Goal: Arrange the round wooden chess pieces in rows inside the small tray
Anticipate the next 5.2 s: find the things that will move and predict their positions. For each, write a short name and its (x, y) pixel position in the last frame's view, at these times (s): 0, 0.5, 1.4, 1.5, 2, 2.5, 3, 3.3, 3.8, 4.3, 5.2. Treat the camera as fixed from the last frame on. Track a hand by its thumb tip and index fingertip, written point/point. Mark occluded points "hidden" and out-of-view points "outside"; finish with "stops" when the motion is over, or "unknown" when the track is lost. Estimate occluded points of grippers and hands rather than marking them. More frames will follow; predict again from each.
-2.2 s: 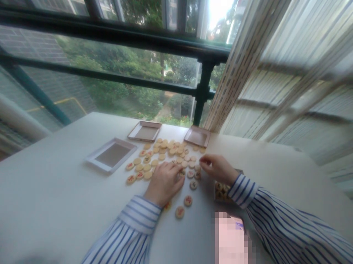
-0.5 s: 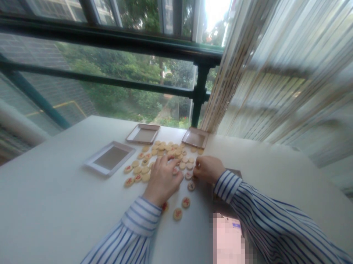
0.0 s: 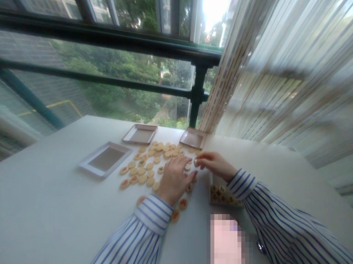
round wooden chess piece with red character: (195, 162) (193, 163) (195, 164) (195, 166) (195, 170) hidden hidden hidden hidden hidden hidden
left hand: (195, 172)/(193, 160) (195, 169)/(194, 162) (184, 167)/(185, 156) (177, 164)/(178, 156) (171, 166)/(172, 160) (170, 165)/(173, 160) (176, 164)/(177, 165) (177, 163)/(178, 164) (170, 153)/(171, 151) (166, 153)/(170, 157) (141, 155)/(143, 150)
right hand: (197, 163)/(194, 164) (196, 163)/(191, 164) (196, 164)/(195, 166) (196, 164)/(196, 167) (198, 167)/(198, 169) (194, 164)/(192, 163) (194, 162)/(192, 161) (195, 162)/(193, 161) (194, 160)/(193, 161) (178, 160)/(176, 154) (168, 162)/(170, 162)

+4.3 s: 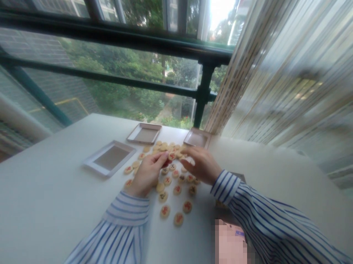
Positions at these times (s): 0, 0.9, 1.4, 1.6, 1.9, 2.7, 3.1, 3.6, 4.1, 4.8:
round wooden chess piece with black character: hidden hidden hidden hidden hidden (171, 155) (168, 155) (167, 157) (171, 158) (201, 158)
left hand: (171, 154)/(175, 158) (145, 155)/(147, 150) (147, 157)/(149, 152) (149, 157)/(151, 153) (152, 159)/(154, 154) (160, 161)/(160, 154) (165, 162)/(164, 153) (167, 163)/(167, 155) (170, 165)/(173, 156) (172, 167)/(173, 156)
right hand: (183, 161)/(181, 155) (173, 162)/(174, 162) (168, 166)/(171, 168) (169, 165)/(172, 167) (178, 157)/(179, 157) (171, 156)/(174, 155) (170, 153)/(170, 156) (168, 155)/(168, 159) (172, 160)/(171, 158) (204, 158)/(202, 159)

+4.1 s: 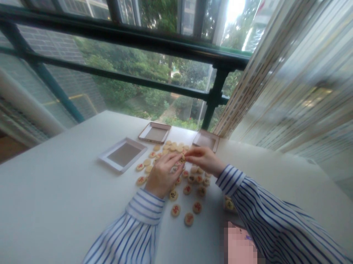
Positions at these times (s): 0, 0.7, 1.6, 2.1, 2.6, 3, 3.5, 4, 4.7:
round wooden chess piece with black character: (183, 158) (210, 160) hidden hidden hidden hidden hidden hidden hidden
round wooden chess piece with red character: hidden hidden hidden (186, 153) (184, 154) (181, 158) (165, 157) (166, 158) hidden
left hand: (182, 165)/(184, 156) (183, 167)/(184, 156) (181, 166)/(181, 156) (180, 166)/(181, 157) (179, 164)/(180, 154) (181, 165)/(181, 155) (166, 159)/(166, 154) (168, 160)/(168, 157) (169, 160)/(168, 160)
right hand: (184, 159)/(183, 158) (212, 160)/(210, 161) (203, 158)/(202, 157) (189, 158)/(188, 155) (185, 155)/(184, 156) (181, 156)/(181, 159) (185, 154)/(183, 158) (186, 156)/(184, 158) (181, 152)/(181, 148)

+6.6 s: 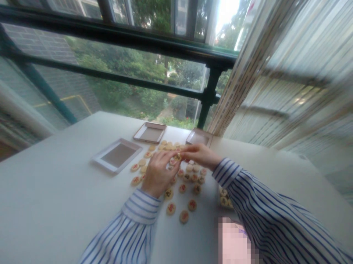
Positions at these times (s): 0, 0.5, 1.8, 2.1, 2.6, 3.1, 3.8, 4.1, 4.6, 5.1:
round wooden chess piece with black character: (178, 157) (195, 165) (243, 196) (245, 196) (239, 188) (241, 185) (239, 188) (238, 190) stops
left hand: (179, 162)/(180, 153) (194, 172)/(195, 162) (242, 191)/(237, 191) (244, 189)/(240, 191) (233, 187)/(234, 184) (220, 186)/(223, 178) (220, 190)/(223, 183) stops
right hand: (180, 156)/(178, 157) (197, 166)/(194, 164) (245, 204)/(237, 191) (246, 203)/(240, 191) (244, 196)/(237, 188) (246, 191)/(240, 184) (243, 194)/(239, 189) (242, 195)/(238, 192) stops

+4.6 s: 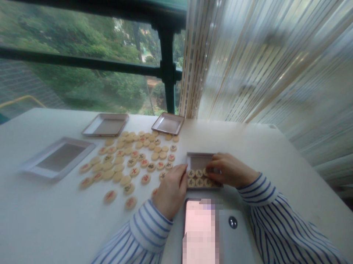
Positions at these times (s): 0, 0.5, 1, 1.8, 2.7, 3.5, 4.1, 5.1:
left hand: (187, 175)/(192, 167) (187, 175)/(192, 167) (187, 175)/(192, 167) (187, 175)/(192, 167) (187, 175)/(191, 167) (183, 171)/(182, 164) (152, 166)/(151, 156) (163, 177)/(165, 171)
right hand: (208, 175)/(208, 174) (210, 175)/(206, 174) (211, 176)/(208, 177) (212, 177)/(210, 178) (210, 178)/(201, 175) (211, 167)/(205, 166) (208, 168)/(202, 164) (185, 175)/(184, 172)

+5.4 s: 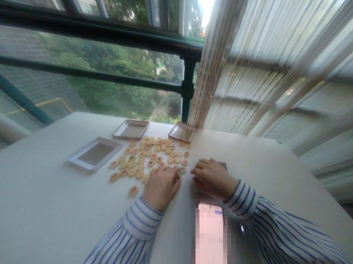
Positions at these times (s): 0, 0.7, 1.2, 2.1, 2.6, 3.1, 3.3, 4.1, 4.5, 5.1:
round wooden chess piece with black character: (178, 177) (186, 176) (201, 179) (221, 180) stops
left hand: (178, 178)/(181, 171) (186, 180)/(188, 167) (201, 185)/(203, 172) (219, 187)/(223, 177) (220, 189)/(223, 181) (220, 189)/(221, 181) (222, 190)/(221, 181) (220, 188)/(221, 179) stops
right hand: (196, 180)/(194, 177) (205, 181)/(201, 179) (217, 186)/(213, 183) (228, 182)/(223, 179) (226, 185)/(221, 183) (227, 185)/(222, 180) (227, 185)/(222, 181) (226, 188)/(221, 179) stops

